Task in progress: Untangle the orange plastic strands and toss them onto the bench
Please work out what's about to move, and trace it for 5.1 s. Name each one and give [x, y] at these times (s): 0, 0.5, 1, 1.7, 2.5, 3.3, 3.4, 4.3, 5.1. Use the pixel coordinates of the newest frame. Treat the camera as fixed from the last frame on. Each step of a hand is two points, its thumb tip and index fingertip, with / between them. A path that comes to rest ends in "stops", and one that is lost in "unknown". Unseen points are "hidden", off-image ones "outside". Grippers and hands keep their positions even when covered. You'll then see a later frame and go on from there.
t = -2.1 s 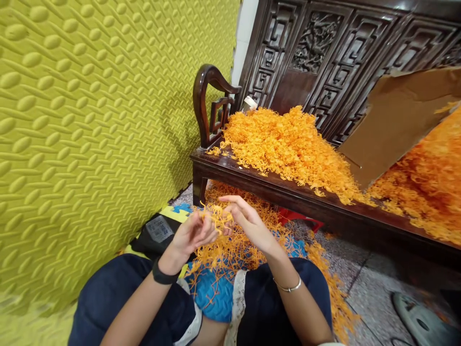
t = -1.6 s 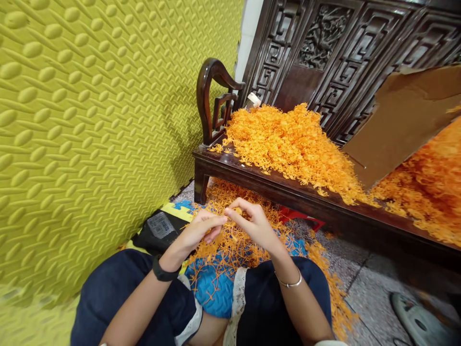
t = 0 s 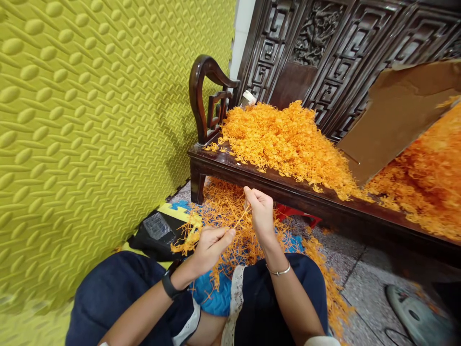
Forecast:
branched orange plastic strand: [205, 235] [194, 236] [190, 233] [178, 242] [251, 195] [227, 195] [217, 194] [213, 218] [232, 222]
left hand: [233, 230]/[217, 251] [224, 251]/[205, 271] [222, 231]/[209, 256] [237, 259]/[228, 267] [249, 290]/[248, 245] [223, 221]/[220, 189] [214, 208]/[213, 183] [234, 223]/[234, 240] [240, 236]/[233, 251]

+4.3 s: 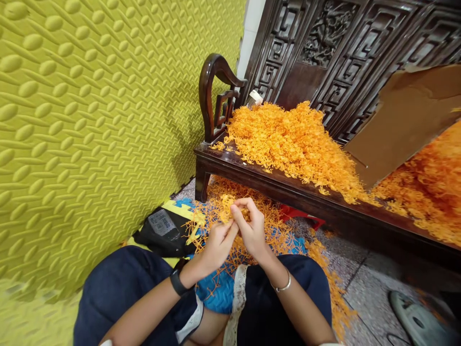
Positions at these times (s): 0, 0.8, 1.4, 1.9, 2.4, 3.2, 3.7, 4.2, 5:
branched orange plastic strand: [220, 216] [239, 221] [246, 222] [238, 211] [242, 218] [231, 208] [222, 198] [220, 199] [225, 207]
left hand: [241, 222]/[239, 239] [246, 235]/[239, 249] [246, 235]/[243, 249] [247, 224]/[248, 229] [249, 227]/[239, 246] [237, 217]/[236, 230] [228, 209]/[229, 212] [224, 209]/[225, 216] [223, 207]/[223, 229]
right hand: [233, 208]/[233, 209] [255, 193]/[262, 214] [245, 194]/[259, 213] [250, 192]/[253, 210] [248, 191]/[256, 210] unknown

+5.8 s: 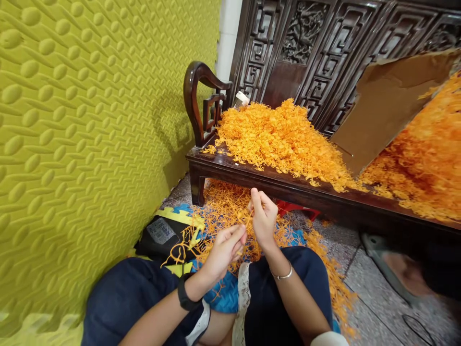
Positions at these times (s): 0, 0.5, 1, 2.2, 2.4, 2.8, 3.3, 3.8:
branched orange plastic strand: [241, 223] [245, 222] [246, 221] [250, 246] [236, 228] [222, 206] [215, 198] [221, 204]
left hand: [246, 226]/[242, 245] [250, 226]/[245, 244] [251, 225]/[246, 243] [253, 245]/[248, 268] [244, 230]/[240, 251] [223, 210]/[222, 228] [215, 204]/[215, 221] [221, 207]/[223, 225]
right hand: [254, 191]/[253, 211] [259, 186]/[260, 208] [259, 186]/[259, 205] [317, 178]/[314, 198] [320, 180]/[315, 200] outside/[401, 191] [316, 125]/[320, 123] [277, 178]/[271, 180]

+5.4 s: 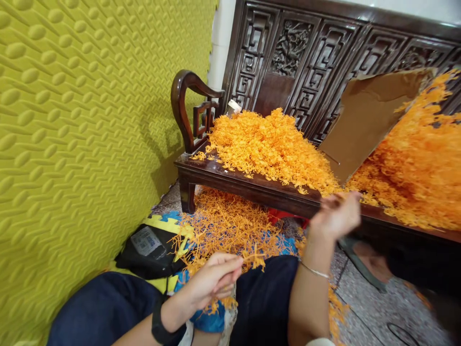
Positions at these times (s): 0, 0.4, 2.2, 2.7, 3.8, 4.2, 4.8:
branched orange plastic strand: [246, 259] [225, 266] [312, 322] [290, 321] [266, 333] [265, 315] [204, 228]
left hand: [243, 255]/[234, 276] [234, 242]/[231, 261] [310, 345]/outside outside outside outside [205, 213]/[216, 216]

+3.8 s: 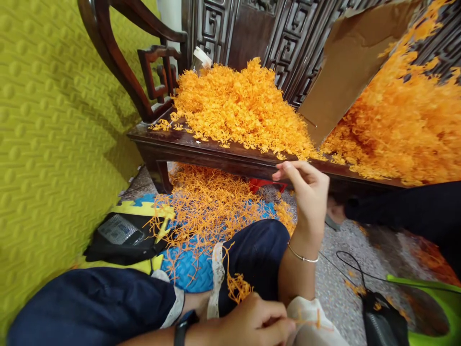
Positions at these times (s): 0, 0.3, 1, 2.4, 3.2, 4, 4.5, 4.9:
branched orange plastic strand: [245, 290] [243, 278] [168, 209] [146, 236] [146, 238] [137, 231] [173, 186] [167, 188]
left hand: [298, 327]/outside [287, 317]/[261, 333] [167, 193]/[182, 194] [145, 203]/[160, 221] [113, 194]/[114, 208] [116, 191]/[139, 187] [167, 217]/[149, 197] [159, 205]/[191, 200]
right hand: [282, 164]/[276, 169] [261, 166]/[257, 172] [238, 178]/[233, 184] [162, 240]/[174, 248] [163, 250]/[156, 247] [161, 215]/[163, 209] [186, 190]/[189, 188] [181, 204]/[182, 195]

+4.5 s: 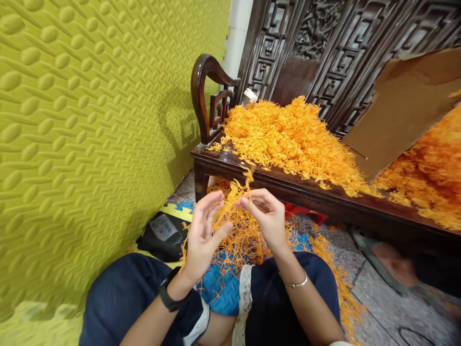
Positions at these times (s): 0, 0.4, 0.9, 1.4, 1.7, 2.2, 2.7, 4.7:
branched orange plastic strand: [234, 197] [226, 198] [209, 227] [204, 228] [217, 210] [228, 208] [236, 223] hidden
left hand: [229, 221]/[219, 202] [221, 211]/[239, 212] [230, 210]/[235, 207] [199, 218]/[209, 214] [206, 205]/[208, 207] [204, 200]/[205, 208] [223, 215]/[222, 222] unknown
right hand: [242, 202]/[243, 200] [237, 213]/[238, 205] [237, 218]/[236, 223] [253, 204]/[252, 210] [261, 201]/[260, 205] [256, 205]/[255, 187] [249, 204]/[252, 213] [442, 175]/[406, 196]

